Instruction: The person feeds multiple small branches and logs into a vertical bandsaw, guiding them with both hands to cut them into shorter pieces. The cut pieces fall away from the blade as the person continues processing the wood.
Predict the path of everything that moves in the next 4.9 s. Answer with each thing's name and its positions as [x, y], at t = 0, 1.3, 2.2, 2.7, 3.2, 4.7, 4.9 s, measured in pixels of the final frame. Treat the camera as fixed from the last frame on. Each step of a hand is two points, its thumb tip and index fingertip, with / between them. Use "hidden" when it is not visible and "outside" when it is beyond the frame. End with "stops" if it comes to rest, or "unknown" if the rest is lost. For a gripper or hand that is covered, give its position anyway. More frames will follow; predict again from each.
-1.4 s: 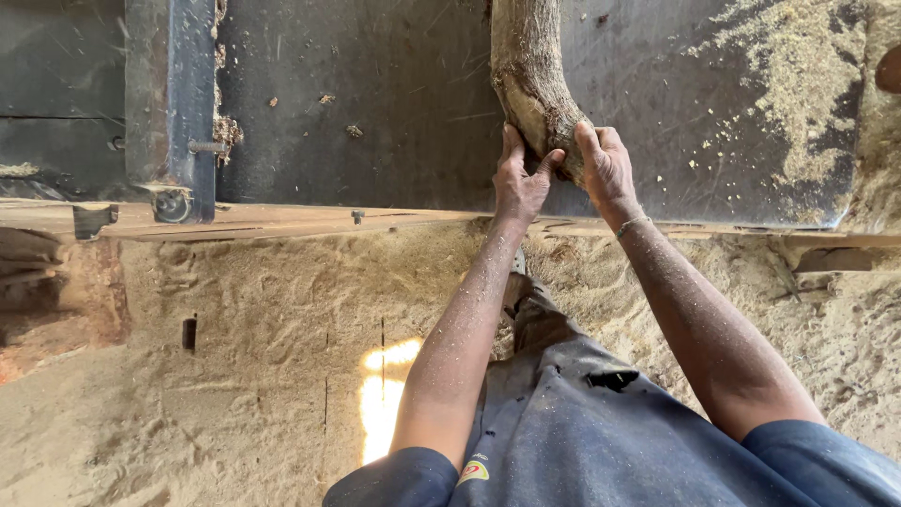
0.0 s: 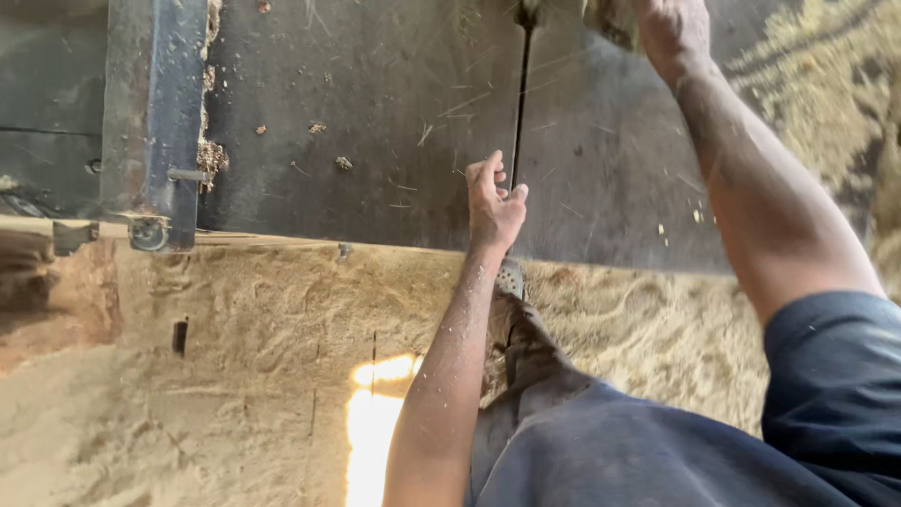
curved grey-barked branch: [611, 20] [525, 173] [513, 137] [507, 109] hidden hidden hidden
short pale brown branch: hidden [784, 238] [784, 238] [784, 238] [789, 196] [514, 248] [489, 232]
left hand: [520, 191]/[497, 156] [494, 304]/[498, 287] [495, 210]/[504, 218] [490, 143]/[497, 159] [550, 250]/[548, 246] [454, 316]/[435, 256] [455, 280]/[437, 216]
right hand: [649, 10]/outside [503, 291]/[526, 284] [519, 222]/[518, 208] [509, 158]/[509, 155] [716, 170]/[777, 139] [437, 274]/[494, 250] [437, 231]/[490, 217]

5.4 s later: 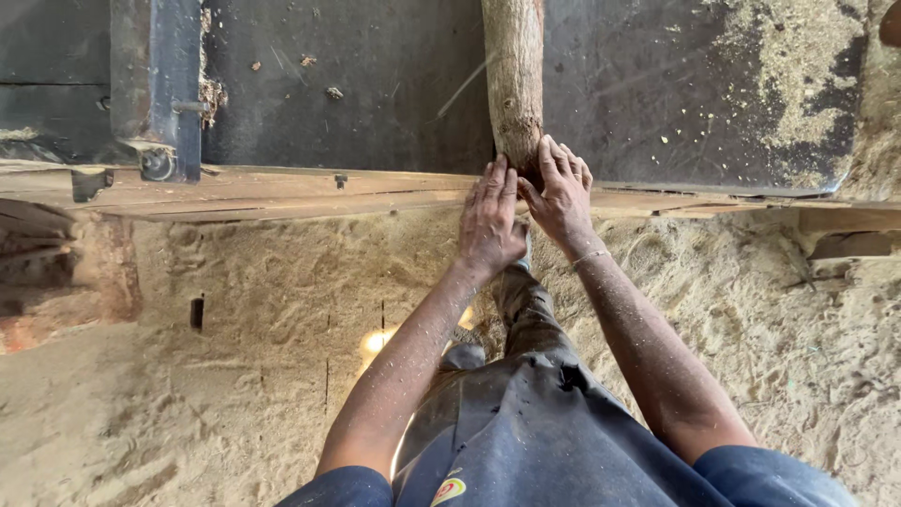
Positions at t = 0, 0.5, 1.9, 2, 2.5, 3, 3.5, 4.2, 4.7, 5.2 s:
short pale brown branch: [514, 70] outside outside outside hidden hidden hidden hidden hidden hidden
crooked branch with reddish cut end: [893, 24] [893, 24] [883, 23] [870, 31] [839, 42] [839, 42] [878, 45] outside outside outside
left hand: [519, 215]/[504, 160] [508, 155]/[487, 77] [449, 217]/[450, 205] [457, 222]/[458, 208] [495, 248]/[497, 230] [638, 196]/[647, 147] [756, 119]/[778, 22] [807, 213]/[819, 159] outside outside
right hand: [519, 180]/[549, 135] [505, 101]/[532, 55] outside/[861, 51] outside/[848, 55] [812, 54]/[818, 78] [860, 284]/[863, 291] outside outside outside outside

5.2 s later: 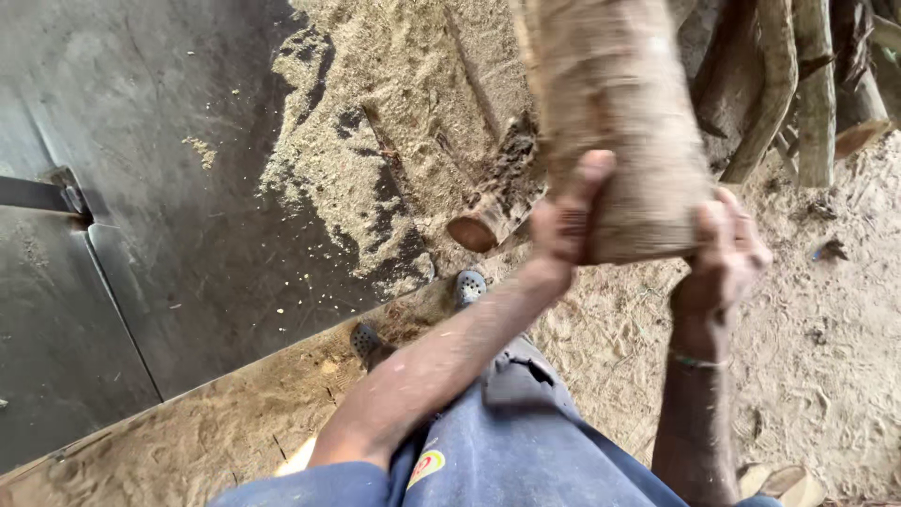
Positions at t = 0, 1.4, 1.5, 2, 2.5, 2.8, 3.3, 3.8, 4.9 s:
thick log with cracked bark: [617, 113] [351, 338] [362, 337] [373, 363] [227, 431] [218, 422] [184, 381] [199, 386] [156, 379]
left hand: [578, 166]/[579, 161] outside/[296, 478] outside/[316, 469] outside/[393, 463] outside outside outside/[204, 464] outside/[197, 498] [116, 505]/[185, 452]
right hand: [706, 210]/[716, 188] [389, 395]/[359, 405] [406, 384]/[373, 396] [443, 395]/[427, 398] [301, 469]/[288, 459] [288, 478]/[274, 465] [230, 466]/[250, 429] [247, 469]/[304, 420] [184, 478]/[222, 419]

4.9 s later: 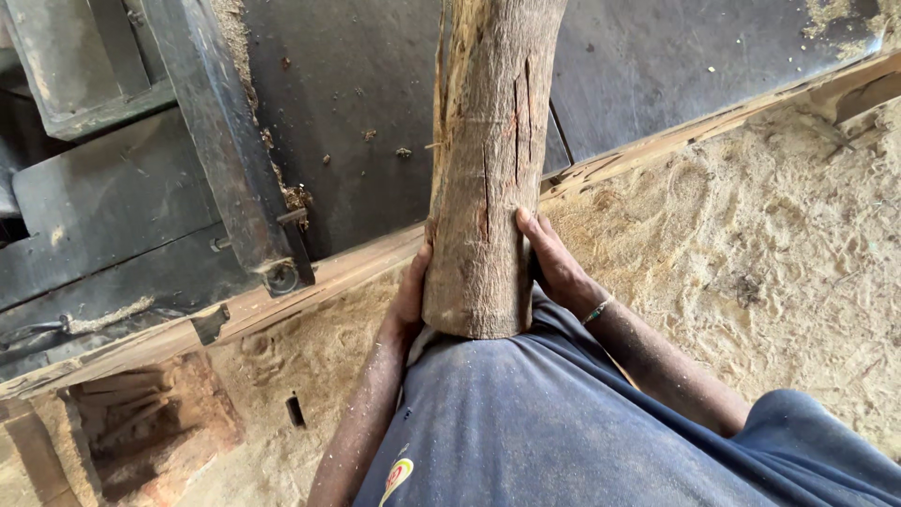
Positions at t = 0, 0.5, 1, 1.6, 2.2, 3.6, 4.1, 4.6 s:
thick log with cracked bark: [493, 134] [473, 115] [455, 90] [392, 53] [379, 59] [476, 148] [468, 131] [455, 97]
left hand: [424, 249]/[453, 242] [417, 233]/[438, 231] [414, 205]/[427, 213] [345, 132]/[371, 154] [382, 155]/[378, 161] [509, 271]/[470, 240] [511, 271]/[463, 233] [491, 228]/[453, 207]
right hand: [525, 213]/[509, 208] [491, 225]/[508, 201] [473, 188]/[499, 179] [404, 106]/[445, 120] [413, 144]/[457, 141] [554, 249]/[562, 225] [560, 231]/[566, 193] [553, 184]/[557, 154]

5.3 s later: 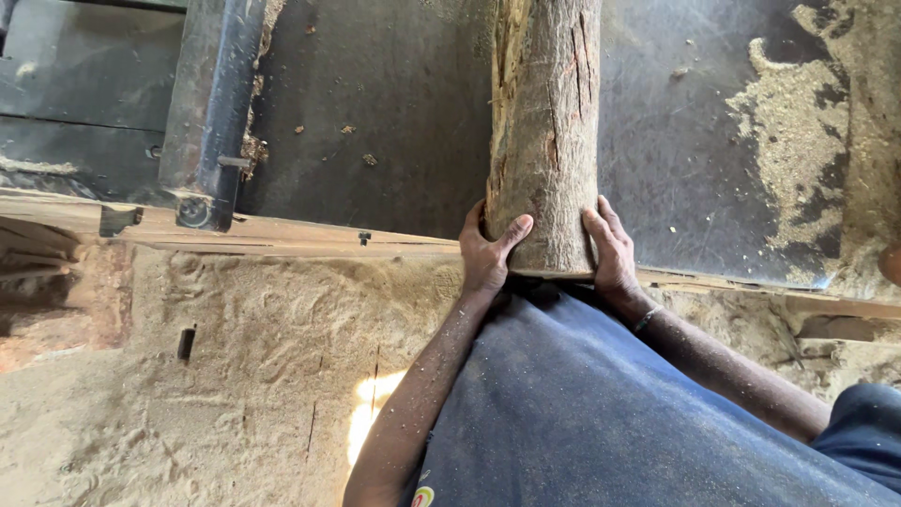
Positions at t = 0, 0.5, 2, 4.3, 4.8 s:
thick log with cracked bark: [546, 106] [539, 93] [530, 69] hidden [609, 142]
left hand: [528, 218]/[498, 196] [517, 172]/[504, 157] [510, 97]/[477, 110] [449, 161]/[438, 150] [578, 191]/[561, 201]
right hand: [589, 217]/[592, 195] [590, 169]/[589, 153] [573, 75]/[579, 76] unknown

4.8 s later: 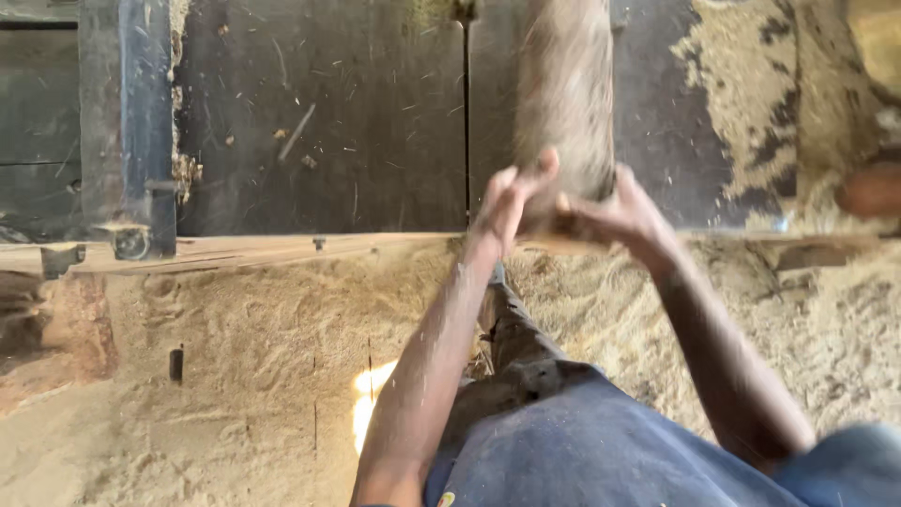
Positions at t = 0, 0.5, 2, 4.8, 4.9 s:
thick log with cracked bark: [567, 106] [499, 294] [491, 143] [524, 36] [527, 69]
left hand: [537, 165]/[525, 172] [480, 393]/[480, 395] [453, 169]/[442, 148] [426, 173]/[405, 154] [448, 180]/[426, 165]
right hand: [567, 197]/[592, 166] [510, 437]/[570, 370] [508, 172]/[548, 139] outside [535, 68]/[543, 30]

